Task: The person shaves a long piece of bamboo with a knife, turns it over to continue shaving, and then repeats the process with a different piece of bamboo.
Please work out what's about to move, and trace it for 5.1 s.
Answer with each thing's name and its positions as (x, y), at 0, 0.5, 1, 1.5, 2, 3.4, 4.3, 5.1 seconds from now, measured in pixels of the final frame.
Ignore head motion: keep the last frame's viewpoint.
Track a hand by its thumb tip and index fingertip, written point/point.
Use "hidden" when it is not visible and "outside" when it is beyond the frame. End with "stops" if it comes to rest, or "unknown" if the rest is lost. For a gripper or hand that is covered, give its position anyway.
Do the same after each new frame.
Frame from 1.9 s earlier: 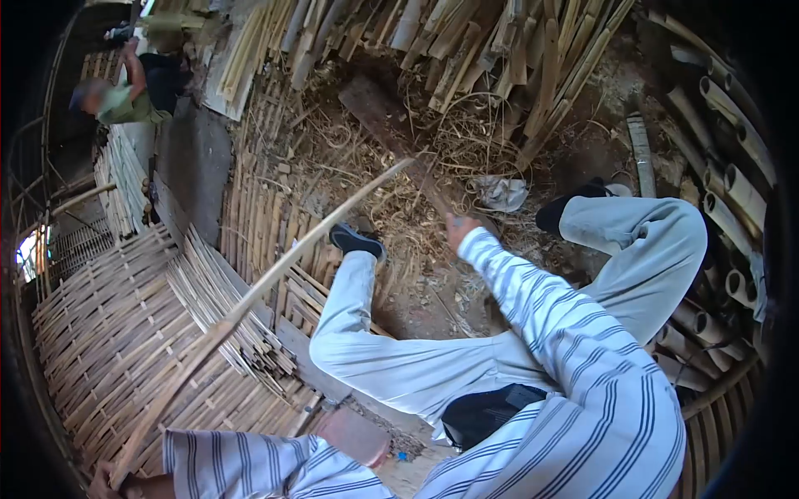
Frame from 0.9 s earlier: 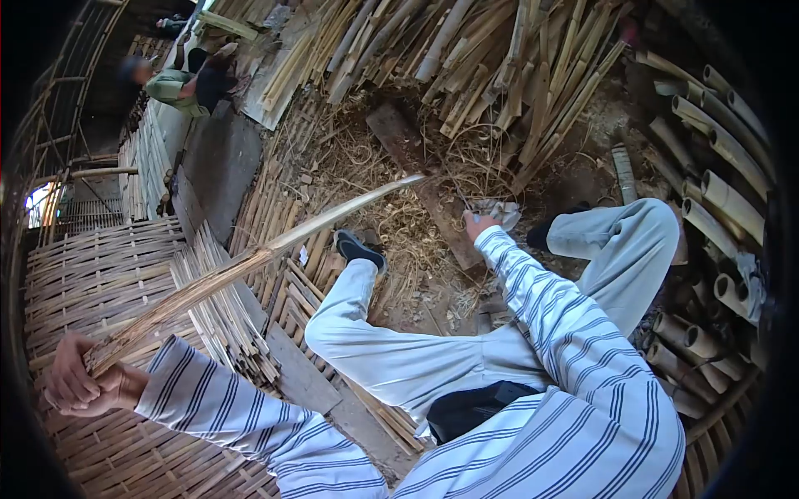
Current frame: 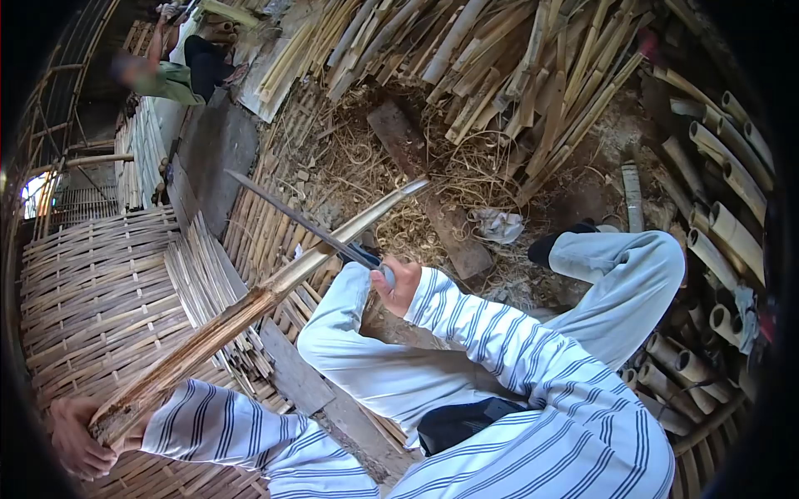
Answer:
long split bamboo strip: (268, 291) (263, 293) (276, 292) (264, 280) (272, 279) hidden (279, 278) (281, 276)
long knife with pale handle: (312, 227) (309, 237) (402, 211) (325, 225) (353, 217) hidden (429, 215) (420, 216)
right hand: (374, 272)/(383, 275) (368, 287)/(385, 287) (413, 246)/(424, 268) (374, 269)/(386, 270) (395, 256)/(412, 270) unknown

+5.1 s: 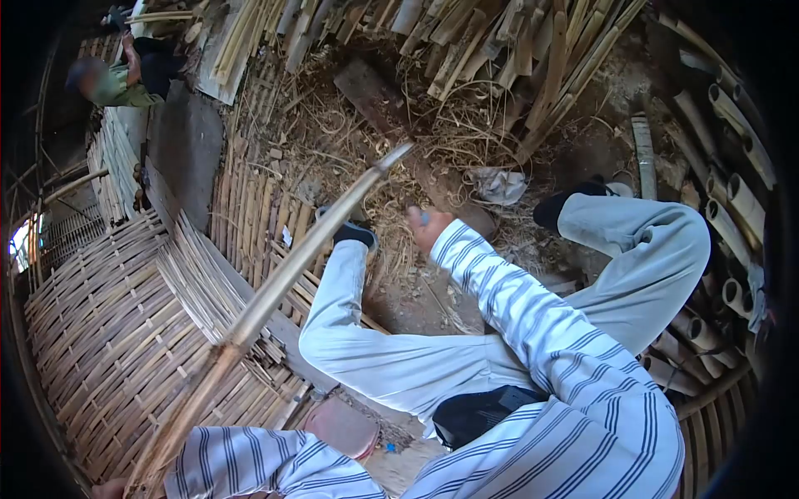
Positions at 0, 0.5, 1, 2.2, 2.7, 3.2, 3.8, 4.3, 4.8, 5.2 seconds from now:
long split bamboo strip: (260, 309) (266, 307) (263, 306) hidden (745, 156) (314, 358) (293, 400) (259, 430) (231, 468) (215, 418)
long knife with pale handle: (409, 193) (416, 164) (421, 172) (40, 113) hidden (734, 156) (501, 218) (408, 262) (505, 236) (437, 195)
right hand: (414, 208)/(426, 221) (419, 188)/(431, 198) (436, 207)/(448, 209) (372, 345)/(426, 307) unknown

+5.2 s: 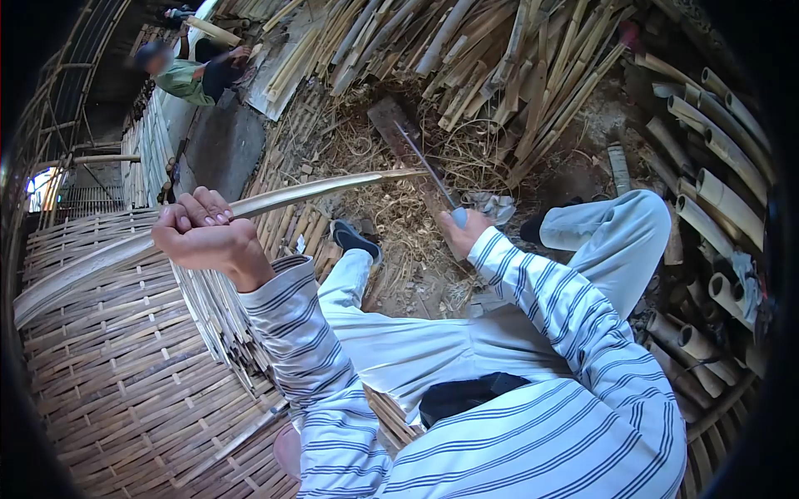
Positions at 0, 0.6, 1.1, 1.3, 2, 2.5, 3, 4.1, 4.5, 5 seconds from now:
long split bamboo strip: (243, 208) (289, 192) (300, 200) (295, 206) (297, 203) (295, 190) (295, 187) (295, 189) (283, 182) (280, 208)
long knife with pale handle: (431, 172) (385, 175) (327, 195) (410, 181) (375, 189) (389, 185) (417, 186) (392, 183) (379, 179) (353, 185)
left hand: (166, 212)/(186, 234) (182, 214)/(206, 239) (188, 232)/(207, 256) (183, 240)/(200, 263) (177, 237)/(191, 258) (172, 217)/(186, 238) (169, 214)/(180, 236) (171, 210)/(180, 226) (164, 196)/(166, 201) (175, 231)/(172, 236)
right hand: (441, 215)/(455, 224) (408, 219)/(422, 241) (389, 228)/(399, 240) (417, 208)/(425, 229) (406, 216)/(417, 235) (413, 212)/(422, 227) (433, 216)/(439, 230) (419, 215)/(428, 230) (410, 211)/(419, 225) (379, 212)/(391, 223)

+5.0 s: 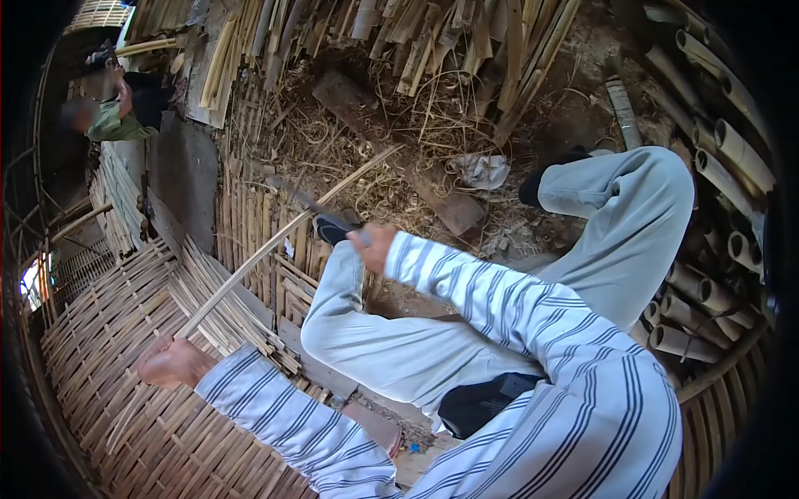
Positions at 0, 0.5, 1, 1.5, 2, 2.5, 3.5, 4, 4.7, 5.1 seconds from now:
long split bamboo strip: (243, 269) (245, 292) (240, 293) (222, 300) (230, 298) (238, 298) (245, 300) (241, 296) (247, 301) (245, 304)
long knife with pale handle: (315, 208) (386, 169) (402, 168) (408, 175) (403, 179) (297, 194) (305, 208) (289, 207) (294, 207) (284, 232)
left hand: (155, 351)/(155, 355) (170, 375)/(170, 375) (160, 383)/(168, 392) (144, 379)/(160, 393) (152, 379)/(166, 390) (163, 380)/(176, 393) (165, 387)/(179, 397) (155, 386)/(171, 400) (160, 392)/(182, 408) (160, 392)/(181, 407)
right hand: (354, 235)/(371, 236) (387, 191)/(396, 203) (405, 190)/(416, 199) (417, 201)/(426, 210) (409, 204)/(415, 210) (346, 224)/(359, 222) (345, 249)/(360, 250) (346, 242)/(360, 242) (352, 243)/(365, 242) (330, 271)/(348, 267)

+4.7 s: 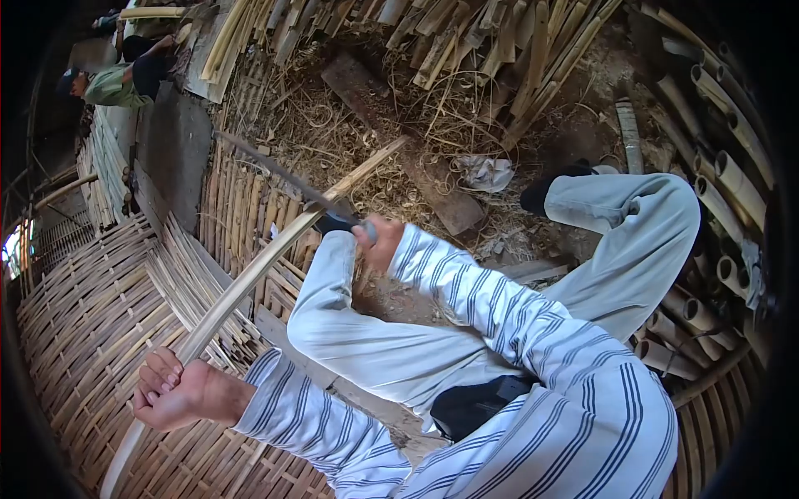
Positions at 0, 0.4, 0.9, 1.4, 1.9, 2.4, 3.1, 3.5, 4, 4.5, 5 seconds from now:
long split bamboo strip: (243, 282) (241, 285) (238, 299) (236, 320) (239, 304) (232, 277) (235, 344) (233, 363) (283, 364) (280, 325) (285, 302)
long knife with pale handle: (300, 185) (287, 210) (305, 196) (360, 203) (413, 166) (424, 175) (338, 207) (395, 189) (372, 174) (335, 207) (367, 205)
left hand: (136, 384)/(161, 404) (136, 383)/(160, 402) (143, 396)/(168, 410) (154, 408)/(177, 421) (149, 397)/(169, 412) (130, 373)/(146, 390) (155, 456)/(173, 439) (136, 463)/(165, 455) (196, 498)/(220, 478) (160, 471)/(203, 473) (170, 451)/(205, 454)
right hand: (359, 229)/(370, 231) (334, 256)/(353, 254) (343, 245)/(363, 248) (374, 225)/(390, 238) (419, 191)/(427, 207) (428, 192)/(432, 204) (411, 258)/(422, 231) (447, 251)/(454, 239) (424, 231)/(439, 230) (413, 250)/(427, 246) (404, 235)/(424, 233)

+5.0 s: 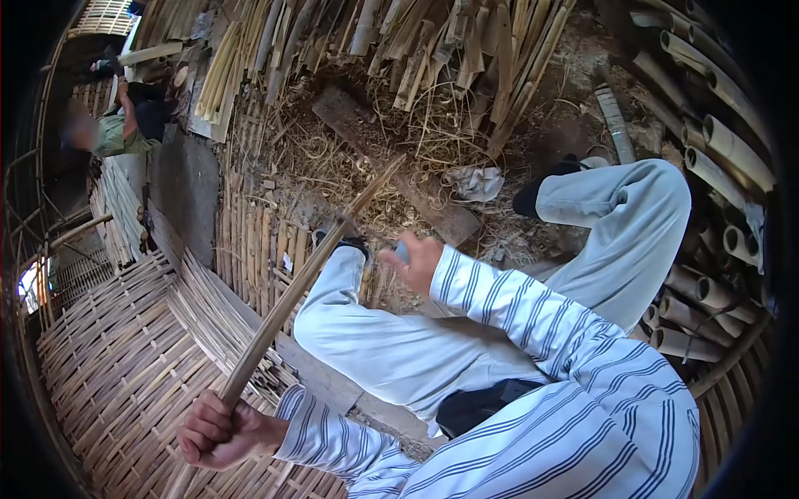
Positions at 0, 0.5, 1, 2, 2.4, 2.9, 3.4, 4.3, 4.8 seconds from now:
long split bamboo strip: (278, 314) (263, 307) (258, 295) (251, 298) (243, 301) (242, 301) (244, 299) (225, 325) (163, 327)
long knife with pale handle: (352, 227) (392, 199) (396, 183) (412, 190) (420, 197) (415, 191) (397, 197) (446, 218) (479, 210)
left hand: (179, 438)/(210, 444) (163, 417)/(195, 429) (152, 394)/(181, 413) (150, 392)/(173, 404) (148, 388)/(170, 401) (149, 384)/(170, 397) (150, 382)/(170, 395) (155, 383)/(171, 385) (143, 328)/(139, 330)
right hand: (387, 251)/(409, 248) (408, 223)/(429, 220) (406, 214)/(425, 212) (426, 218)/(445, 213) (436, 221)/(453, 216) (432, 221)/(451, 214) (424, 229)/(439, 221) (438, 200)/(448, 218) (484, 228)/(496, 240)

